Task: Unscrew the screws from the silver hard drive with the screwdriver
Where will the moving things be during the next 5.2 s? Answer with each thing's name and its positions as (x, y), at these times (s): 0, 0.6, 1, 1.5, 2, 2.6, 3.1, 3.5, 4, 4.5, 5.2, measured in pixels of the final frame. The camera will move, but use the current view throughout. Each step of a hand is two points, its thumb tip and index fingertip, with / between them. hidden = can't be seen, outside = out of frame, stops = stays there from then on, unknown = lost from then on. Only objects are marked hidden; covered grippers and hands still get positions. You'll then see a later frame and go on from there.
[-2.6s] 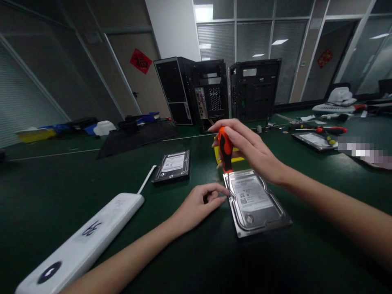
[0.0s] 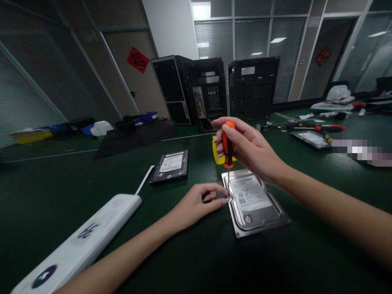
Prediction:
left hand: (229, 200)/(230, 197) (230, 197)/(231, 197) (228, 198)/(229, 197) (228, 200)/(229, 197) (228, 199)/(230, 196) (225, 199)/(230, 197) (228, 199)/(230, 197) (228, 199)/(230, 197) (229, 200)/(229, 196) (231, 209)/(231, 198) (232, 207)/(231, 199)
right hand: (228, 131)/(216, 126) (229, 129)/(217, 124) (228, 131)/(216, 125) (227, 132)/(214, 125) (225, 136)/(212, 129) (225, 135)/(212, 128) (225, 135)/(211, 128) (225, 135)/(212, 127) (222, 139)/(212, 132) (225, 128)/(211, 129) (214, 135)/(211, 136)

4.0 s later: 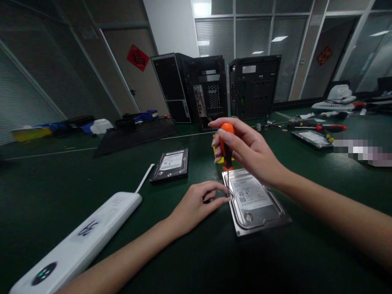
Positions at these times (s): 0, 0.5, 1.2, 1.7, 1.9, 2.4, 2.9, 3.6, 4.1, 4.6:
left hand: (229, 199)/(229, 194) (231, 207)/(231, 197) stops
right hand: (223, 137)/(213, 130) (226, 126)/(211, 126) (215, 133)/(212, 133) (225, 127)/(211, 130) (220, 136)/(221, 132) (220, 134)/(209, 134) (224, 133)/(211, 132) (223, 136)/(207, 131) (223, 134)/(208, 130) (219, 140)/(211, 135)

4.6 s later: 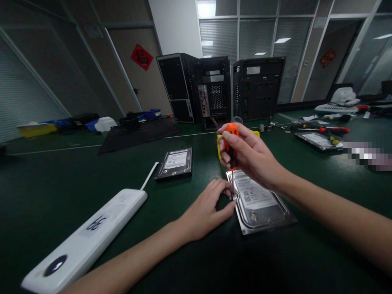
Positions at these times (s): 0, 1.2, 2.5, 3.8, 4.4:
right hand: (228, 138)/(220, 134) (233, 130)/(222, 123) (235, 124)/(218, 125) (234, 128)/(231, 134) (230, 133)/(228, 136)

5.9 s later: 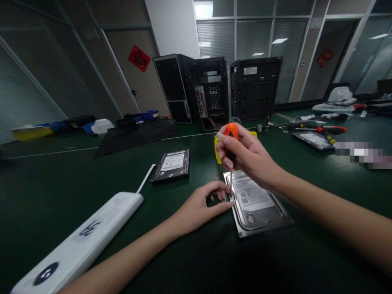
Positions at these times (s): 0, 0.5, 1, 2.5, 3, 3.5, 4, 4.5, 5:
left hand: (234, 204)/(234, 195) (233, 198)/(234, 196) (231, 195)/(234, 195) (232, 196)/(234, 197) (231, 196)/(234, 197) (232, 196)/(234, 197) (232, 196)/(233, 193) (232, 197)/(231, 191) (228, 196)/(232, 195)
right hand: (223, 139)/(221, 140) (223, 135)/(223, 137) (224, 136)/(224, 137) (223, 136)/(223, 138) (223, 136)/(223, 137) (223, 137)/(224, 138) (223, 137)/(221, 136) (221, 144)/(215, 124) (221, 145)/(216, 128)

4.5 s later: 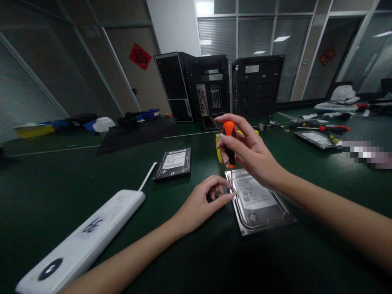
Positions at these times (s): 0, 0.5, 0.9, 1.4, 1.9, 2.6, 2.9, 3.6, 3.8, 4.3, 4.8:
right hand: (224, 142)/(218, 121) (224, 143)/(219, 125) (231, 135)/(224, 124) stops

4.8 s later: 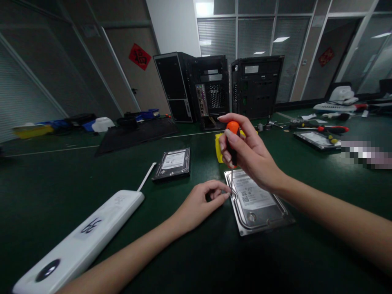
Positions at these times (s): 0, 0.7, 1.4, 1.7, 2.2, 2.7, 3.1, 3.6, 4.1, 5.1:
left hand: (229, 195)/(233, 194) (229, 194)/(233, 194) (229, 195)/(233, 194) (230, 195)/(234, 194) (229, 195)/(233, 193) (231, 199)/(234, 192) stops
right hand: (229, 137)/(222, 122) (225, 140)/(223, 126) (232, 131)/(226, 124) (226, 136)/(225, 124) (233, 129)/(225, 124) (231, 131)/(222, 119) (232, 131)/(222, 126) (228, 135)/(221, 120) (230, 131)/(219, 129) (240, 123)/(220, 125)

